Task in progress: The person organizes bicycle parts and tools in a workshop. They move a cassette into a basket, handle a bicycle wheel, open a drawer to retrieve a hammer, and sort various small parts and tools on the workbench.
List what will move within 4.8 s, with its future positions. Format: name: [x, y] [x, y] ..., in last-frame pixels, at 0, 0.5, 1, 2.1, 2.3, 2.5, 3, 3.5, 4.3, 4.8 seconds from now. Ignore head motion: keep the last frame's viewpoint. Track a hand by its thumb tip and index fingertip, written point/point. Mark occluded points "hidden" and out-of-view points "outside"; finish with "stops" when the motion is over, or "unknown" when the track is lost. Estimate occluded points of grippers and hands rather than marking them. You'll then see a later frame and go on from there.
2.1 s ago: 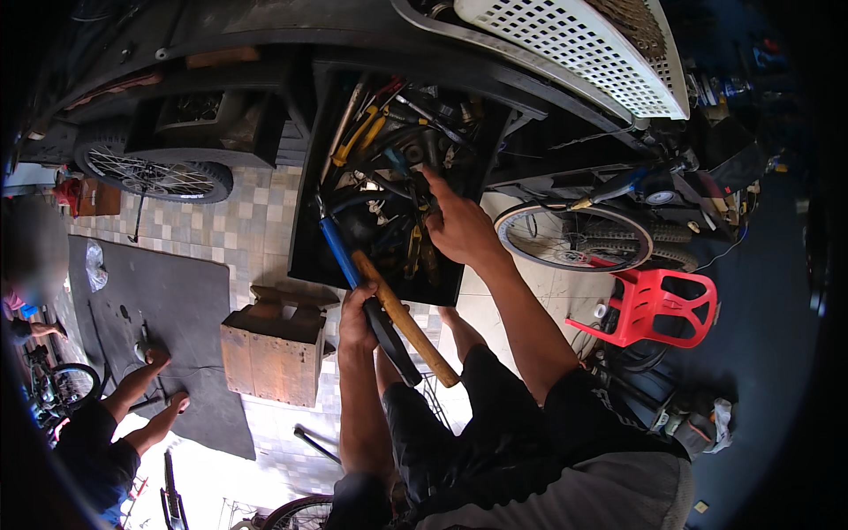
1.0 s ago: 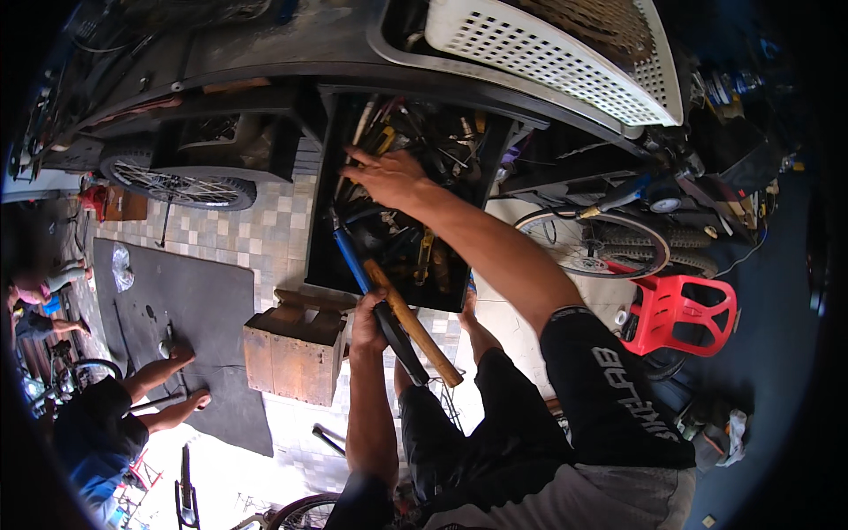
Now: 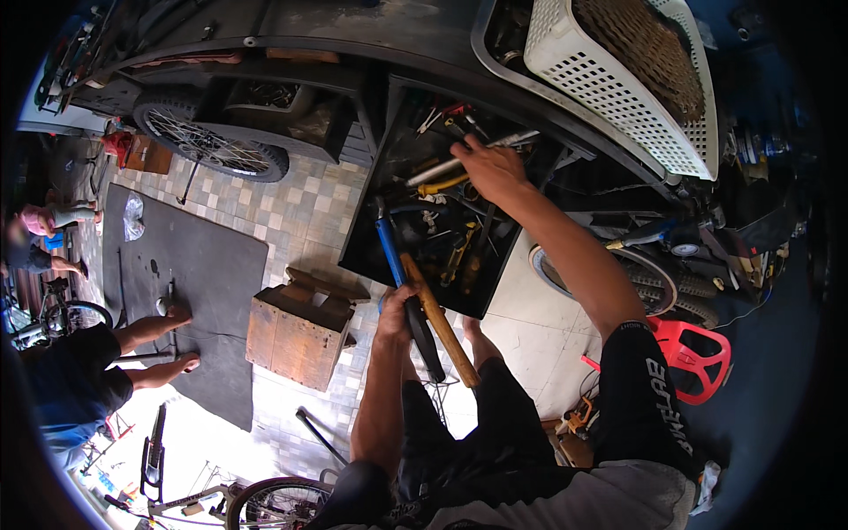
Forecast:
wooden-handled rubber mallet: [431, 307] [431, 307] [443, 291] [484, 177] [484, 177] [484, 177] [484, 177] [507, 168] [516, 158] [521, 152]
blue torque wrench with black grip: [403, 286] [401, 289] [396, 294] [410, 291] [425, 283] [428, 206] [439, 215] hidden hidden hidden
deep black tool drawer: [448, 205] [448, 205] [448, 205] [448, 205] [448, 205] [448, 205] [450, 200] [468, 175] [469, 148] [470, 168]
left hand: [416, 283]/[421, 283] [412, 282]/[419, 280] [403, 286]/[410, 286] [380, 268]/[415, 268] [372, 272]/[408, 262] [360, 277]/[406, 261] [367, 277]/[410, 265] [402, 172]/[441, 180] [494, 142]/[459, 155] [469, 208]/[453, 193]
right hand: [477, 167]/[453, 148] [443, 273]/[459, 257] [443, 343]/[449, 338] [423, 349]/[431, 320] [426, 343]/[436, 311] [419, 268]/[441, 243] [466, 314]/[473, 286] [519, 332]/[521, 309] [498, 354]/[502, 332] [522, 275]/[516, 264]

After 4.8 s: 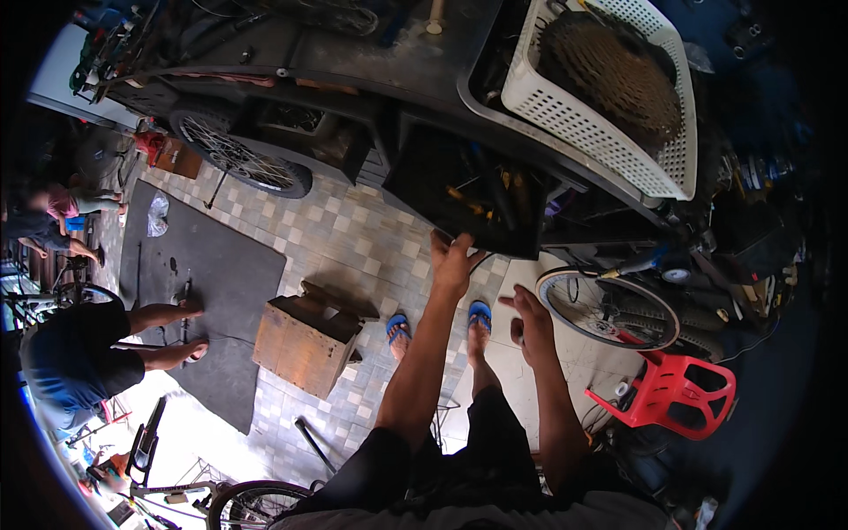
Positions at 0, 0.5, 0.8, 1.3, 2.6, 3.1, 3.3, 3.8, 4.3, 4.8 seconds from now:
deep black tool drawer: [470, 196] [477, 166] [477, 166] [477, 166] [477, 166] [477, 166] [477, 166] hidden hidden hidden
shallow black drawer: [457, 199] [457, 199] [457, 196] [458, 208] [441, 231] [438, 189] [438, 189] hidden hidden hidden
left hand: [469, 233]/[456, 219] [481, 208]/[473, 188] [454, 190]/[451, 189] [412, 229]/[442, 227] [435, 273]/[432, 266] [420, 318]/[429, 297] [426, 390]/[440, 371] [570, 349]/[582, 333] [689, 344]/[680, 340] [727, 375]/[732, 357]
right hand: [516, 297]/[513, 288] [514, 266]/[520, 250] [509, 331]/[516, 315] [500, 345]/[504, 331] [477, 355]/[477, 350] [520, 369]/[520, 363] [527, 381]/[527, 371] [644, 377]/[646, 366] [689, 370]/[688, 360] [706, 378]/[708, 363]

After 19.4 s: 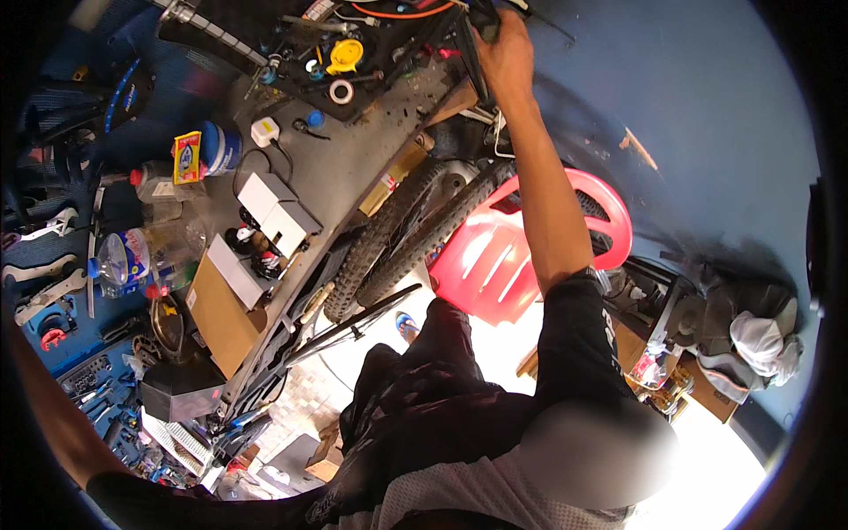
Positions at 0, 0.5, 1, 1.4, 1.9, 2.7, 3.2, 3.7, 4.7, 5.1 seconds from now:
small black socket: hidden [235, 297] [410, 336] [411, 336] [417, 335] [410, 326] [353, 151] [376, 171] hidden hidden
black foam-lined tool case: [338, 56] [332, 71] [317, 103] hidden hidden [314, 83] [314, 47] [306, 38] stops
wire brush: hidden hidden hidden hidden hidden [310, 25] [310, 25] [310, 32] [289, 116] [290, 124]
right hand: [463, 30]/[489, 16] [406, 85]/[408, 48] [350, 113]/[344, 91] [338, 77]/[340, 55] [317, 62]/[324, 37] [361, 113]/[354, 93] [396, 59]/[362, 45] [335, 47]/[347, 35] [290, 141]/[313, 126] [326, 21]/[308, 11]

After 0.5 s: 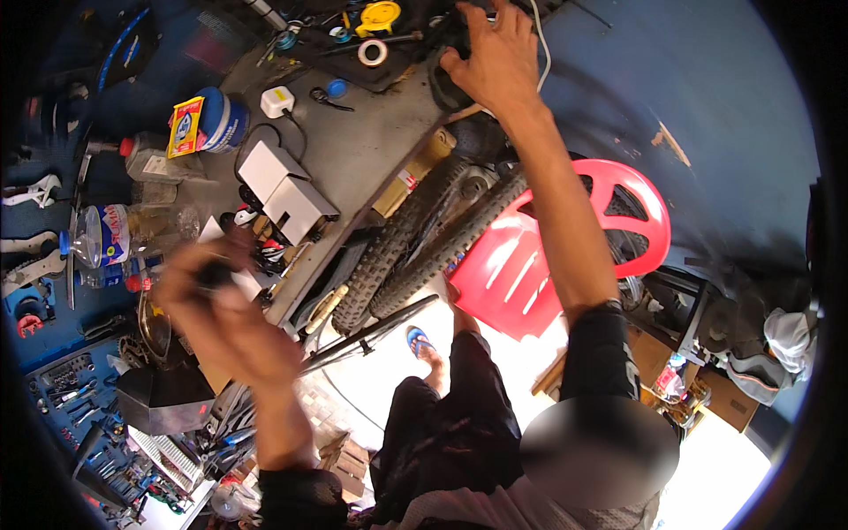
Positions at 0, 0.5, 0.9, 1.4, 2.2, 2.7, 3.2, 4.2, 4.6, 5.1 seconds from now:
small black socket: [215, 276] [430, 350] [428, 350] [435, 350] [432, 339] [384, 121] [407, 148] hidden hidden hidden
black foam-lined tool case: [364, 33] [346, 63] hidden hidden [346, 36] outside outside stops
wire brush: hidden hidden hidden hidden outside outside outside [309, 83] [309, 93] [309, 93]
left hand: [219, 292]/[204, 250] [436, 357]/[430, 339] [433, 357]/[429, 340] [439, 357]/[436, 341] [438, 347]/[434, 327] [395, 134]/[379, 111] [413, 157]/[397, 131] stops
right hand: [448, 53]/[453, 13] [384, 76]/[381, 48] [377, 28]/[381, 4] [357, 4]/outside [397, 77]/[391, 52] [441, 21]/[405, 1] [367, 13]/[381, 4] [309, 103]/[337, 91] outside outside

